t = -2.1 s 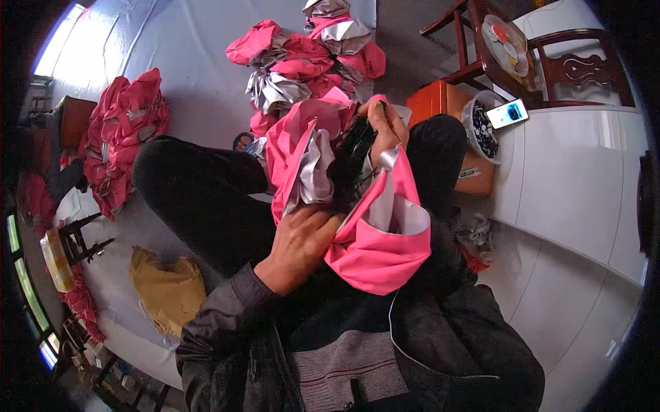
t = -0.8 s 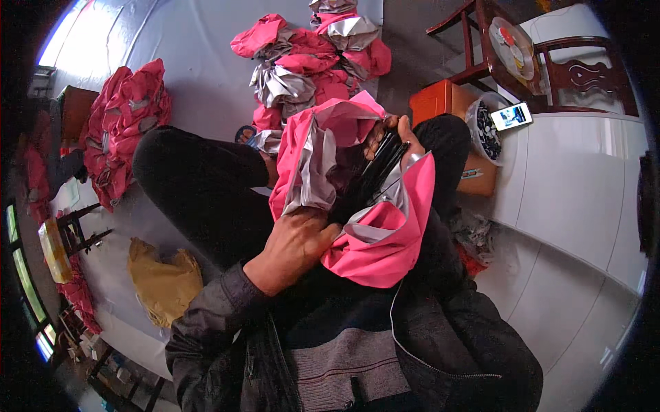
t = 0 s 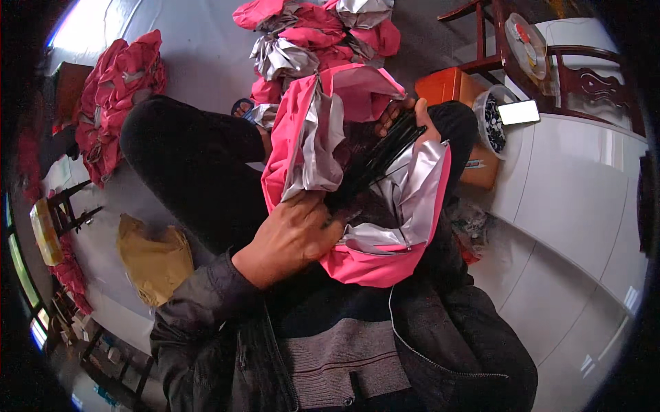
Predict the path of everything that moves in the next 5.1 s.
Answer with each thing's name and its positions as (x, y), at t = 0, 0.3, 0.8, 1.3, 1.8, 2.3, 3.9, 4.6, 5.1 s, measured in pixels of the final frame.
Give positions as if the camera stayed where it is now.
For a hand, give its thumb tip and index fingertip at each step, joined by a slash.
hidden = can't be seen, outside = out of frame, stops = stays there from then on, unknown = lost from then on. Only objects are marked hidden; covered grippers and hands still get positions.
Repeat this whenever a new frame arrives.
pink and silver umbrella: (357, 173) (357, 173) (357, 171) (352, 169) (350, 170) (322, 162) (311, 156) (322, 146) (319, 95)
left hand: (324, 236)/(337, 217) (324, 234)/(338, 216) (326, 229)/(337, 212) (319, 223)/(348, 204) (308, 218)/(333, 200) (285, 195)/(294, 173) (306, 206)/(335, 180) (326, 183)/(334, 143) (261, 134)/(271, 111)
right hand: (427, 100)/(407, 103) (427, 96)/(408, 100) (427, 94)/(401, 107) (415, 95)/(396, 104) (402, 95)/(378, 106) (349, 84)/(333, 93) (242, 130)/(236, 138) (326, 97)/(313, 100) (298, 129)/(298, 113)

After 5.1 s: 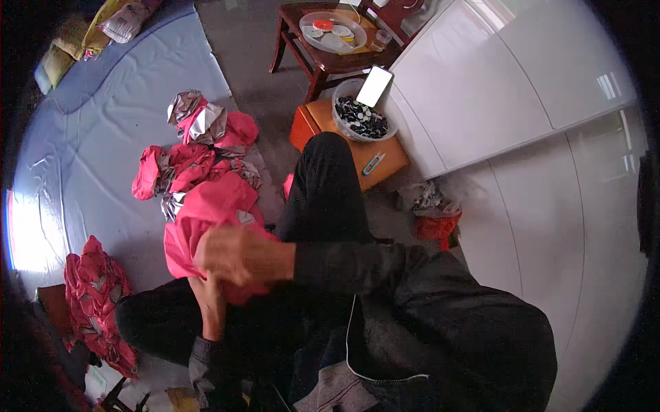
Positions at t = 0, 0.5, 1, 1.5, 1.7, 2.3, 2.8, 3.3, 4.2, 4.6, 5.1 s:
pink and silver umbrella: (214, 229) (217, 225) (218, 225) (215, 231) (213, 233) (213, 239) (213, 238) (213, 248) stops
left hand: (205, 277)/(202, 257) (198, 263)/(197, 254) (200, 262)/(201, 251) (202, 256)/(206, 249) (202, 254)/(209, 248) (196, 254)/(220, 256) (203, 251)/(225, 265) (215, 250)/(227, 260) (224, 252)/(229, 252) (216, 248)/(230, 261) (218, 249)/(231, 256)
right hand: (209, 265)/(203, 255) (204, 264)/(198, 253) (207, 260)/(200, 251) (213, 260)/(203, 253) (216, 262)/(207, 255) (232, 270)/(227, 264) (237, 269)/(234, 262) (237, 269)/(244, 258) (231, 256)/(239, 247) (246, 260)/(241, 254) (239, 261)/(250, 251)

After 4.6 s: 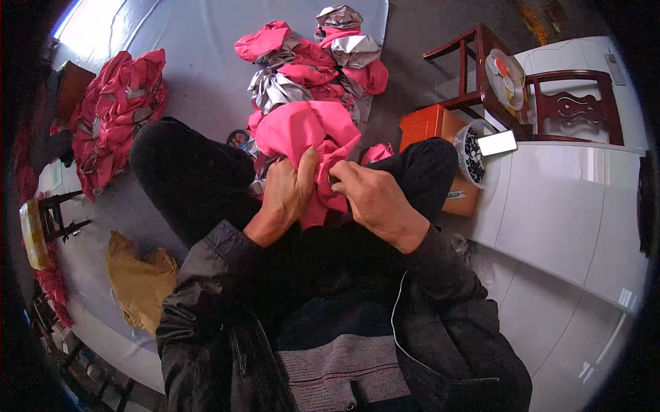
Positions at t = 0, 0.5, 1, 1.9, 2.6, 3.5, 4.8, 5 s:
left hand: (312, 151)/(306, 172) (315, 154)/(313, 168) (310, 151)/(311, 168) (307, 150)/(307, 162) (309, 151)/(302, 167) (305, 147)/(299, 171) (302, 158)/(303, 168) (299, 159)/(300, 162)
right hand: (337, 186)/(340, 177) (329, 180)/(343, 180) (332, 186)/(341, 180) (326, 184)/(335, 176) (334, 185)/(331, 173) (331, 179)/(333, 170) (324, 185)/(332, 181) (322, 183)/(330, 180)

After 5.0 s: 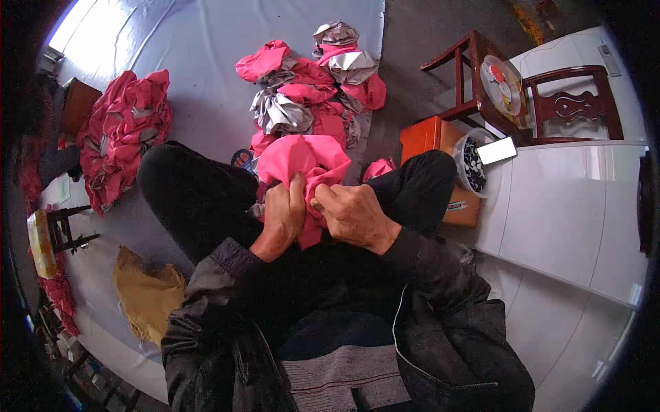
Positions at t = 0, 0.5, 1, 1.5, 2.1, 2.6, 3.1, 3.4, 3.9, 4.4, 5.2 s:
pink and silver umbrella: (303, 173) (306, 174) (301, 176) (306, 171) (313, 170) (306, 162) (321, 155) (342, 151) (358, 142) (348, 183) (80, 145)
left hand: (296, 183)/(298, 185) (317, 183)/(314, 175) (318, 190)/(313, 177) (316, 187)/(312, 172) (324, 190)/(314, 178) (307, 171)/(311, 169) (264, 155)/(279, 158) (252, 159)/(271, 157) (303, 170)/(281, 148) (336, 202)/(328, 179) (99, 182)/(85, 188)
right hand: (318, 206)/(325, 202) (341, 197)/(339, 193) (334, 202)/(339, 202) (333, 199)/(339, 197) (335, 201)/(339, 198) (324, 197)/(333, 173) (395, 163)/(400, 148) (438, 149)/(438, 139) (417, 148)/(424, 135) (387, 172)/(395, 146) (355, 185)/(349, 182)

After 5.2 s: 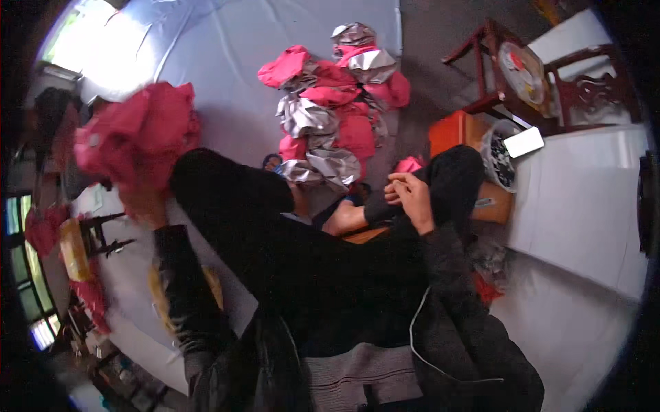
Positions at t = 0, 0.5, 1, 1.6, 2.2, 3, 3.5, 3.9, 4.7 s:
pink and silver umbrella: (132, 139) (252, 266) hidden hidden hidden hidden hidden hidden hidden
pink and silver umbrella: (409, 166) (409, 166) (409, 166) (434, 182) (417, 193) (446, 95) (373, 117) (368, 139) (329, 165)
left hand: (151, 171)/(136, 177) (357, 202)/(348, 204) (168, 151)/(159, 145) (209, 152)/(199, 140) (199, 156)/(192, 145) (260, 132)/(254, 114) (359, 160)/(331, 102) (349, 172)/(342, 139) (327, 155)/(332, 168)
right hand: (395, 180)/(390, 177) (409, 181)/(404, 178) (446, 174)/(440, 174) (426, 206)/(425, 207) (410, 199)/(420, 200) (453, 86)/(459, 84) (394, 88)/(387, 81) (372, 121)/(366, 117) (346, 156)/(347, 149)

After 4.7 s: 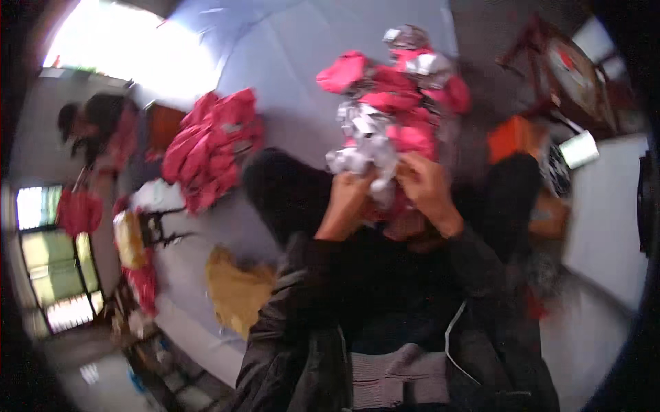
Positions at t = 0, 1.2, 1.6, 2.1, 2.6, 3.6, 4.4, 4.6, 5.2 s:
pink and silver umbrella: (376, 177) (385, 181) (394, 172) (390, 182) (401, 184) (391, 186) (407, 186) (411, 186) (403, 188)
left hand: (374, 165)/(380, 178) (383, 184)/(382, 175) (372, 162)/(383, 151) (358, 158)/(376, 148) (381, 179)/(392, 178) (380, 174)/(385, 158) (403, 195)/(398, 171) (411, 216)/(406, 181) (401, 196)/(393, 165)
right hand: (394, 166)/(394, 159) (433, 131)/(436, 129) (432, 157)/(430, 150) (421, 177)/(422, 164) (399, 214)/(393, 196) (425, 182)/(422, 177) (454, 152)/(444, 152) (459, 150)/(449, 149) (437, 165)/(452, 149)

